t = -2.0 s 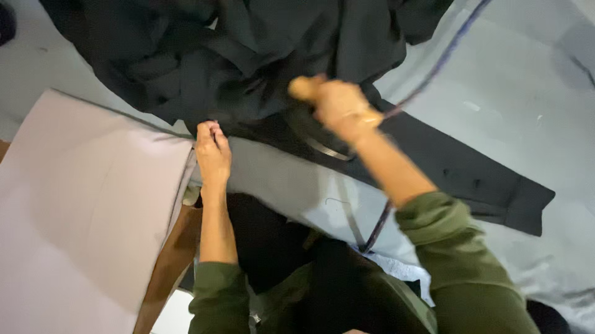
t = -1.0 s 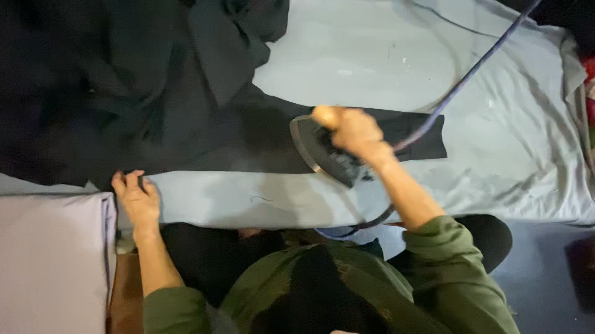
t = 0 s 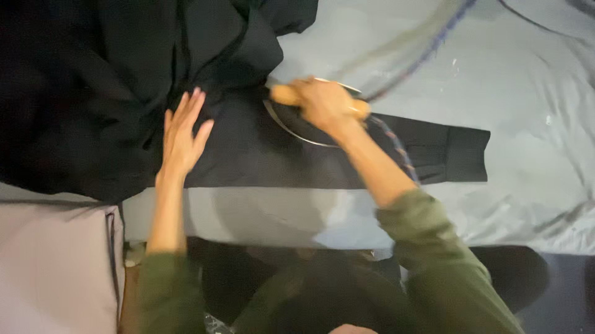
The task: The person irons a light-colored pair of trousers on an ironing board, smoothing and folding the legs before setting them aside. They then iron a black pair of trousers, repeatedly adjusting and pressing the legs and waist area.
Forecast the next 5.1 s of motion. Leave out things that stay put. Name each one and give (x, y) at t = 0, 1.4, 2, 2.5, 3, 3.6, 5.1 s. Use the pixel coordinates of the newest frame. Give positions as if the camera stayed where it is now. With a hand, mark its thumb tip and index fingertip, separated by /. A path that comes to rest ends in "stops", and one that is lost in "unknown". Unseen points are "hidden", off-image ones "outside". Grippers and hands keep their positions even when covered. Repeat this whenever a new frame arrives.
steam iron with wooden handle: (314, 113) (569, 176) stops
black long-sleeved garment: (195, 107) (186, 97) (30, 214) (162, 276) (231, 163) (177, 148) (230, 152)
left hand: (210, 124)/(200, 98) (108, 166)/(103, 156) outside outside (97, 58)/(89, 57) (75, 44)/(72, 44) (133, 41)/(93, 23)
right hand: (308, 101)/(299, 88) (451, 177)/(453, 161) (381, 131)/(380, 124) (282, 223)/(274, 216) (494, 121)/(498, 116) (213, 212)/(205, 192) (475, 149)/(487, 149)

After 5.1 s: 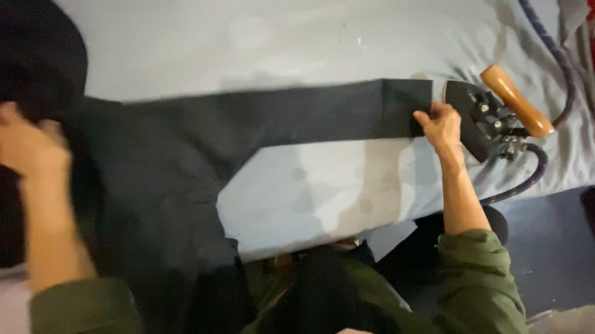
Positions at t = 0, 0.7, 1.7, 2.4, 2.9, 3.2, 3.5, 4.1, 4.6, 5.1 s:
steam iron with wooden handle: (491, 113) (491, 113) (491, 113) (488, 105) (413, 110) (404, 119) (371, 103) (209, 120) (155, 124) (108, 109)
black long-sleeved garment: (177, 176) (169, 175) (176, 179) (170, 191) stops
left hand: (46, 99)/(4, 93) (212, 172)/(218, 150) (382, 171)/(379, 136) (387, 169)/(380, 135) (212, 127)/(191, 102) (189, 128)/(163, 103) (139, 118)/(125, 95) (118, 111)/(115, 108) (84, 141)/(68, 118) (17, 150)/outside
right hand: (419, 111)/(430, 108) (424, 110)/(426, 100) (422, 140)/(412, 124) (502, 97)/(515, 79) (426, 92)/(431, 77) (421, 104)/(423, 87) (385, 90)/(383, 76) (219, 122)/(204, 108) (159, 119)/(144, 105) (96, 98)/(85, 89)

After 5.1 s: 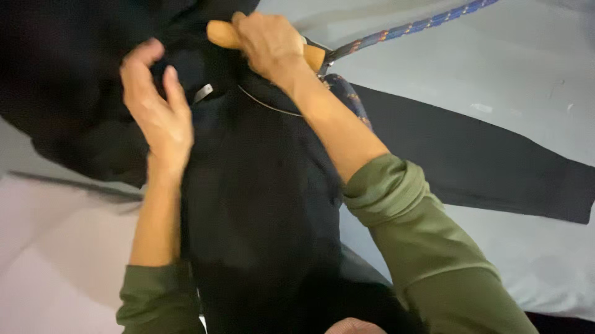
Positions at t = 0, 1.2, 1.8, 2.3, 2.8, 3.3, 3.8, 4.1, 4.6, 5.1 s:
steam iron with wooden handle: (274, 67) (320, 76) (422, 226) (585, 206) (564, 205) outside stops
black long-sleeved garment: (270, 181) (270, 181) (270, 181) (270, 181) (270, 181) (282, 175) (293, 187) (327, 251) (284, 221) (285, 214)
left hand: (176, 76)/(168, 59) (247, 130)/(232, 99) (232, 120)/(225, 91) (212, 124)/(210, 95) (302, 176)/(299, 163) (311, 201)/(310, 195) (310, 197)/(304, 195) (245, 201)/(234, 204) (367, 198)/(378, 174) (424, 217)/(429, 211)
right hand: (253, 44)/(247, 29) (325, 55)/(316, 36) (418, 209)/(401, 187) (587, 190)/(592, 172) (558, 185)/(554, 164) (552, 222)/(561, 207) (538, 203)/(538, 196) outside (511, 230)/(509, 216) (513, 240)/(509, 237)

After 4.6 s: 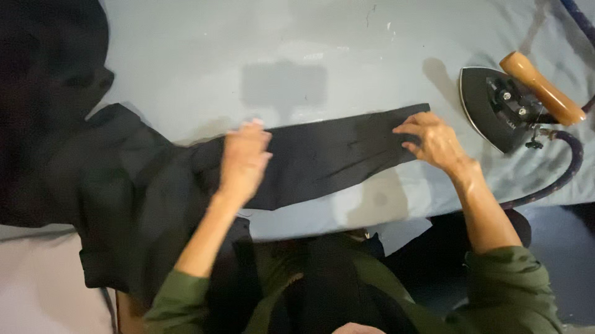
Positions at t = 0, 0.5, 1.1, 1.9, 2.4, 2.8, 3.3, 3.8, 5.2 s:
steam iron with wooden handle: (511, 104) (511, 104) (511, 104) (511, 104) (511, 104) (501, 107) (357, 161) (272, 174) (527, 128)
black long-sleeved garment: (177, 199) (185, 196) (182, 196) (179, 195) (178, 194) (169, 188) (169, 188) (169, 188) (163, 190)
left hand: (266, 161)/(263, 137) (335, 161)/(334, 154) (335, 161)/(334, 147) (247, 151)/(244, 146) (289, 201)/(284, 197) (295, 188)/(290, 175) (237, 179)/(227, 160) (192, 179)/(196, 164) (211, 176)/(210, 173)
right hand: (409, 143)/(401, 131) (420, 151)/(415, 150) (405, 144)/(405, 136) (429, 106)/(422, 96) (489, 128)/(484, 122) (512, 90)/(518, 72) (370, 160)/(352, 141) (272, 170)/(263, 160) (440, 107)/(437, 94)

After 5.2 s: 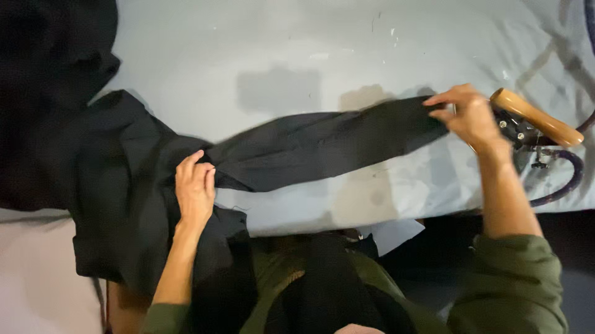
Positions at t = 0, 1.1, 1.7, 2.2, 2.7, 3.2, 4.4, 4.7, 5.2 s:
steam iron with wooden handle: (525, 128) (525, 128) (525, 128) (525, 128) (525, 128) (525, 128) (525, 128) (525, 128) (499, 133)
black long-sleeved garment: (163, 181) (176, 183) (179, 186) (178, 184) (179, 186) (175, 182) stops
left hand: (210, 171)/(209, 168) (227, 204)/(233, 188) (238, 204)/(234, 195) (240, 202)/(235, 196) (239, 201)/(233, 195) (233, 151)/(227, 134) (268, 193)/(270, 181) (276, 211)/(270, 182) (279, 210)/(274, 179)
right hand: (437, 113)/(435, 101) (434, 134)/(428, 127) (424, 92)/(415, 84) (438, 87)/(429, 72) (430, 95)/(432, 78) (410, 94)/(412, 71) (406, 148)/(397, 139) (393, 123)/(392, 102) (502, 132)/(502, 100)

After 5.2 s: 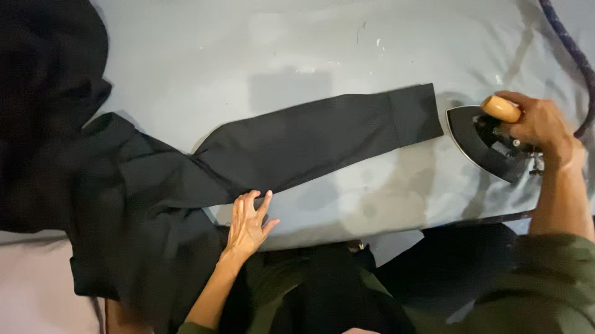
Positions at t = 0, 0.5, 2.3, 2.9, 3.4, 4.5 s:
steam iron with wooden handle: (497, 137) (404, 125) hidden (456, 124) stops
black long-sleeved garment: (167, 195) (167, 195) (189, 203) (145, 158) outside (234, 73)
left hand: (277, 221)/(270, 190) (279, 219)/(268, 191) (129, 202)/(103, 206) outside outside (39, 152)/(8, 140)
right hand: (504, 132)/(503, 99) (424, 110)/(428, 92) unknown

